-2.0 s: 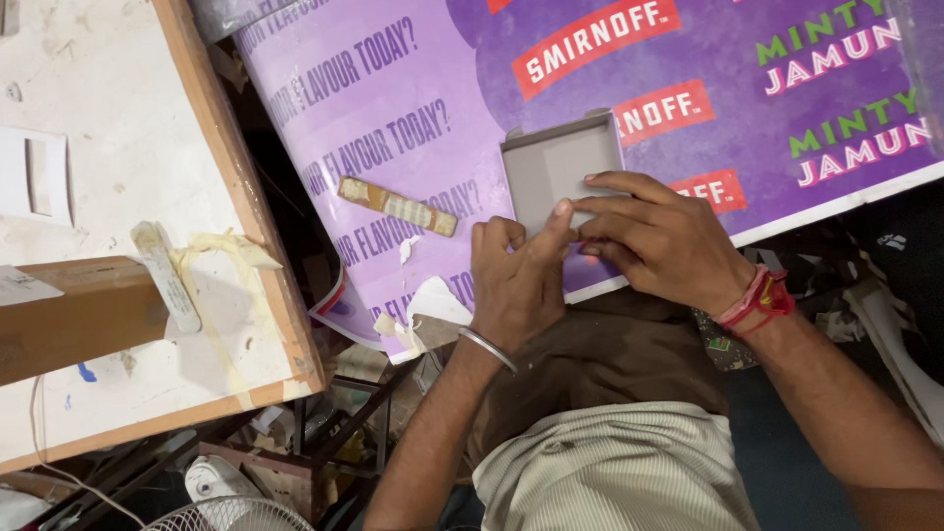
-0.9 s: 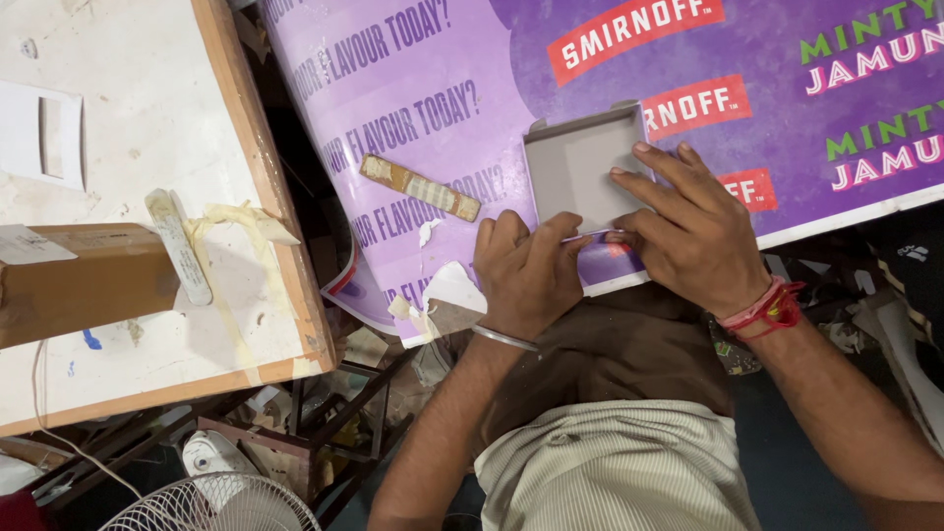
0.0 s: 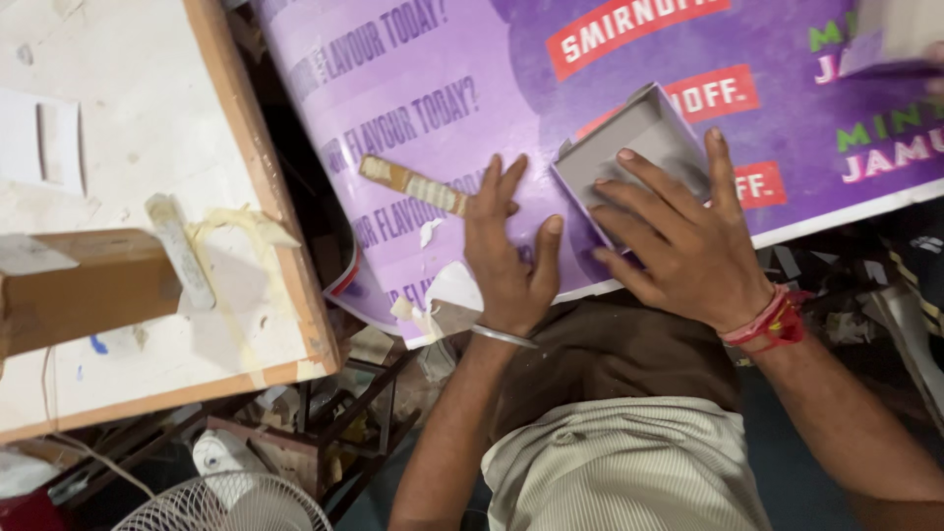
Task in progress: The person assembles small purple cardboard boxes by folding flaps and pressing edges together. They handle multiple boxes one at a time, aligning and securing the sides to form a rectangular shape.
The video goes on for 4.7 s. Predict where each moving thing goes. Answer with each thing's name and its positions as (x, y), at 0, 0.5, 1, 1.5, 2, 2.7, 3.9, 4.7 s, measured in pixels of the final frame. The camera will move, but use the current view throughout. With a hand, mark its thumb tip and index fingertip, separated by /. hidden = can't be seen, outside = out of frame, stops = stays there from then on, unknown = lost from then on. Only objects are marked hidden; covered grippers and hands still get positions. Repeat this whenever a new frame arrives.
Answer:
small purple cardboard box: (634, 165) (625, 150) (625, 157) (630, 153) (616, 185) (613, 161) (631, 155) (635, 144)
flat brown taped stick: (419, 186) (419, 186) (419, 186) (419, 186) (419, 186) (419, 186) (501, 217) (555, 142)
left hand: (560, 214)/(506, 165) (576, 223)/(536, 163) (573, 224)/(526, 171) (574, 227)/(524, 173) (561, 220)/(514, 176) (546, 223)/(519, 201) (524, 213)/(538, 202) (569, 154)/(589, 140)
right hand: (606, 250)/(605, 223) (593, 242)/(613, 220) (595, 242)/(620, 245) (595, 223)/(616, 231) (591, 258)/(605, 258) (610, 231)/(621, 232) (656, 229)/(649, 201) (632, 194)/(609, 165)

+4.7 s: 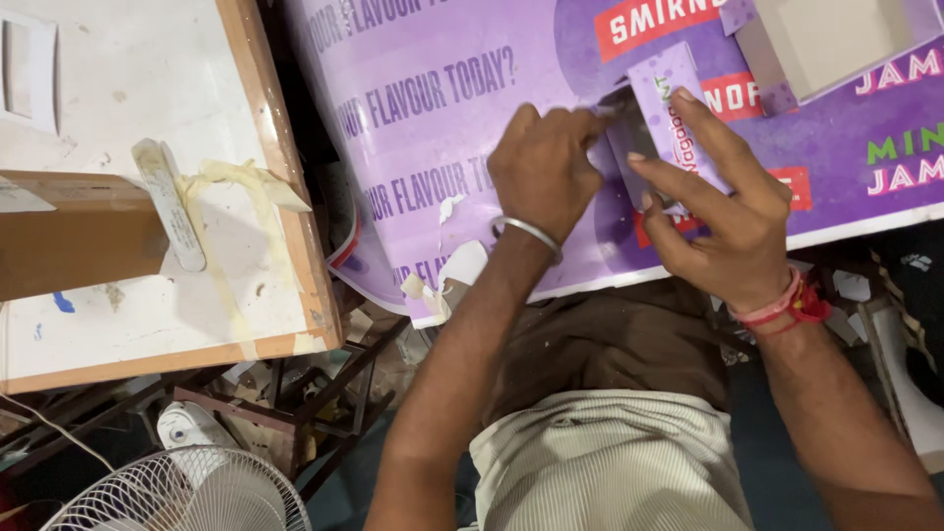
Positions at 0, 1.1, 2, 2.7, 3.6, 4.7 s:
small purple cardboard box: (661, 133) (656, 115) (682, 103) (625, 175) (606, 185) (611, 182)
flat brown taped stick: (578, 127) hidden (561, 175) hidden hidden hidden
left hand: (580, 139)/(603, 125) (602, 153)/(598, 157) (569, 168)/(564, 161) (586, 231)/(606, 196) (564, 208)/(574, 190) (571, 175)/(581, 165)
right hand: (650, 186)/(634, 154) (652, 176)/(627, 149) (714, 90)/(732, 4) (577, 169)/(583, 119) (568, 162)/(578, 123) (564, 165)/(563, 112)

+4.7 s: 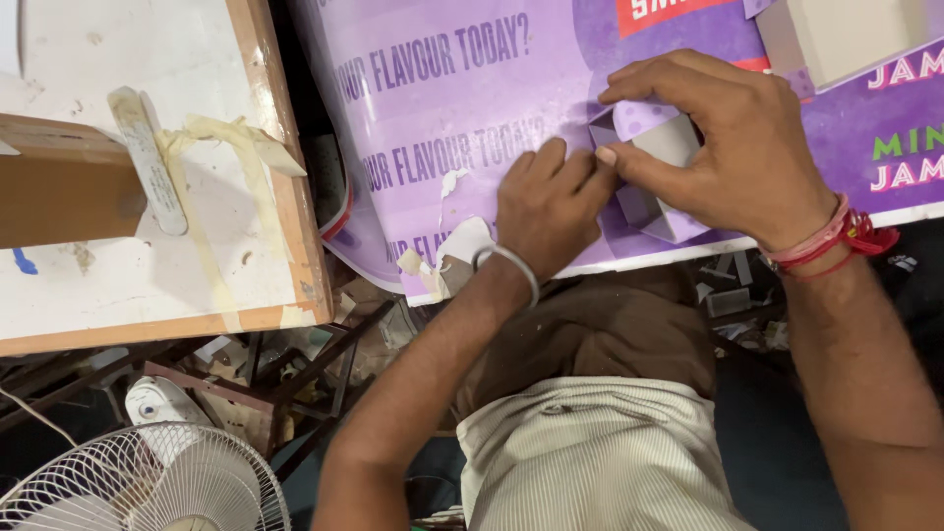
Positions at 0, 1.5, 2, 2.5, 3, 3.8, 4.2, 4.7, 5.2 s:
small purple cardboard box: (652, 165) (670, 138) (670, 126) (673, 119) (683, 120) (678, 122) (671, 130) (626, 332) hidden
left hand: (600, 164)/(613, 153) (620, 197)/(639, 172) (608, 193)/(624, 191) (609, 202)/(630, 196) (623, 210)/(645, 204) (595, 136)/(601, 142) (547, 146)/(536, 138) (521, 147)/(508, 141) (542, 148)/(526, 141)
right hand: (605, 147)/(610, 93) (649, 159)/(663, 80) (653, 152)/(673, 73) (651, 142)/(673, 66) (654, 143)/(677, 67) (649, 145)/(678, 66) (651, 165)/(675, 80) (631, 270)/(587, 225) (760, 111)/(839, 31)

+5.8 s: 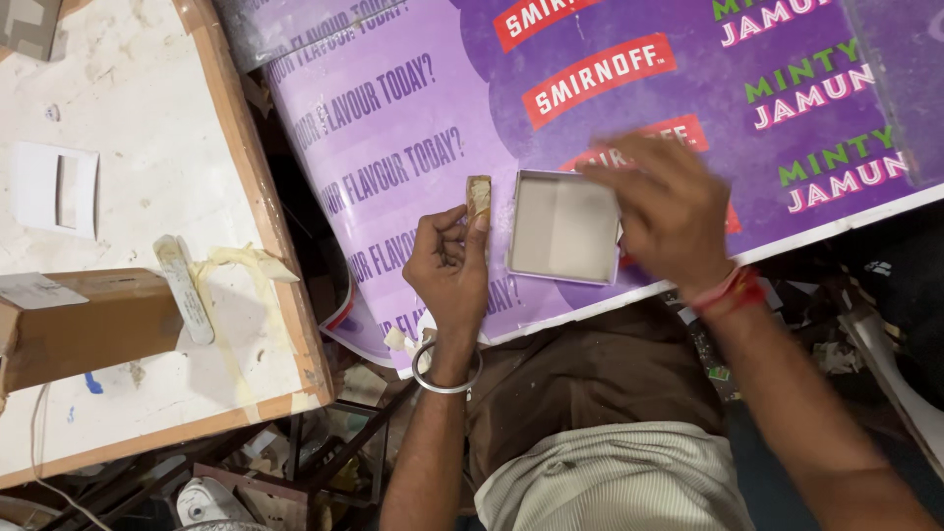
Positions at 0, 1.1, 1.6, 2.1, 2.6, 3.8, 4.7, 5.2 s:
small purple cardboard box: (566, 227) (551, 250) (548, 250) (549, 251) (553, 246) (572, 191) stops
flat brown taped stick: (476, 230) (481, 213) (479, 212) (481, 213) (484, 212) (504, 224) (537, 248) (498, 211)
left hand: (482, 217)/(467, 210) (520, 235)/(506, 219) (519, 231)/(507, 217) (518, 230)/(508, 216) (484, 225)/(468, 209) (512, 227)/(505, 225) (529, 262)/(538, 249) (514, 217)/(517, 218)
right hand: (624, 177)/(585, 168) (582, 278)/(583, 251) (601, 292)/(593, 285) (595, 286)/(588, 284) (588, 300)/(586, 236) (591, 276)/(606, 218) (593, 247)/(592, 216) (595, 252)/(589, 218)

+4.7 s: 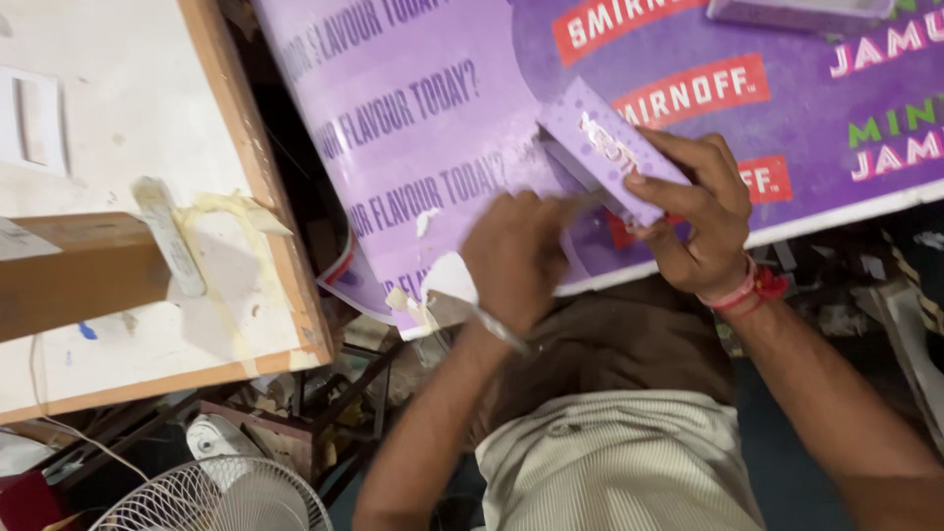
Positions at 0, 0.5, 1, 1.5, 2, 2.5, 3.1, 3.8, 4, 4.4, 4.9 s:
small purple cardboard box: (612, 155) (613, 156) (613, 151) (616, 152) (616, 146) (610, 145) (601, 148) (602, 144) (607, 139) (591, 131) (679, 175)
flat brown taped stick: (563, 211) (523, 165) (528, 155) (535, 154) (530, 145) (529, 149) (574, 209) (583, 211) (593, 204) (586, 209) (596, 213)
left hand: (553, 225)/(566, 212) (540, 173)/(544, 175) (546, 152)/(545, 153) (547, 152)/(538, 150) (546, 149)/(532, 145) (545, 152)/(526, 144) (578, 204)/(574, 206) (580, 220)/(581, 216) (590, 213)/(580, 208) (588, 217)/(586, 210) (596, 220)/(585, 207)
right hand: (631, 216)/(634, 180) (633, 222)/(630, 182) (626, 228)/(631, 180) (617, 222)/(628, 176) (623, 218)/(635, 169) (619, 219)/(630, 164) (611, 222)/(625, 167) (617, 215)/(637, 161) (621, 214)/(641, 155) (552, 150)/(562, 17) (673, 197)/(721, 143)

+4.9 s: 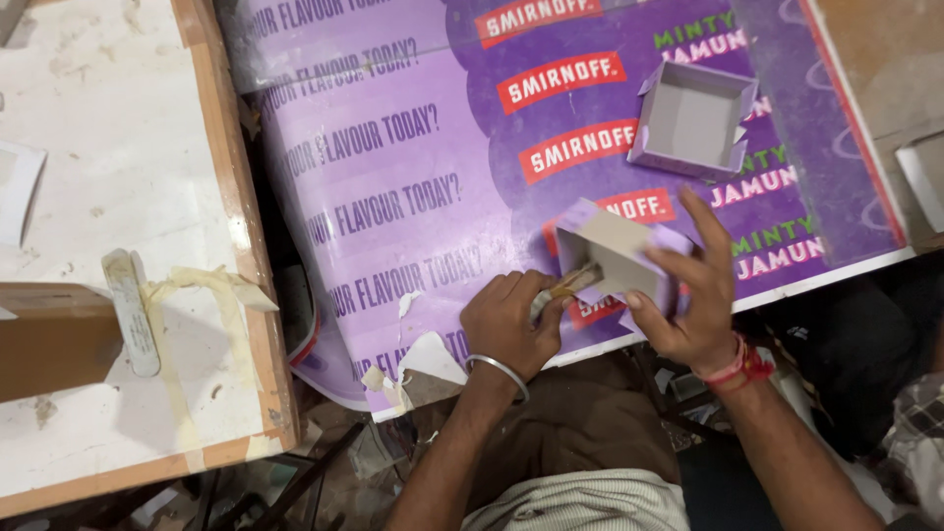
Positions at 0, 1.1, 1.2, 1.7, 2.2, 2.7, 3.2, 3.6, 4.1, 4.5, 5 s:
small purple cardboard box: (622, 263) (626, 287) (624, 279) (630, 293) (628, 289) (633, 281) (622, 271) (641, 277) (649, 286) (637, 287) (635, 282)
flat brown taped stick: (561, 292) (583, 304) (588, 306) (590, 312) (604, 330) (594, 310) (578, 329) (602, 307) (573, 277) (555, 274) (595, 308)
left hand: (560, 298)/(552, 287) (578, 314)/(585, 307) (582, 315)/(588, 310) (588, 314)/(593, 315) (597, 334)/(603, 325) (587, 334)/(600, 312) (568, 339)/(578, 318) (600, 318)/(603, 298) (577, 294)/(582, 267) (556, 293)/(572, 267) (587, 321)/(599, 294)
right hand: (619, 279)/(651, 239) (623, 329)/(666, 303) (625, 316)/(669, 286) (625, 321)/(670, 300) (629, 332)/(665, 303) (632, 327)/(670, 307) (628, 318)/(661, 285) (632, 313)/(673, 290) (637, 316)/(650, 294) (626, 322)/(642, 298) (627, 321)/(643, 299)

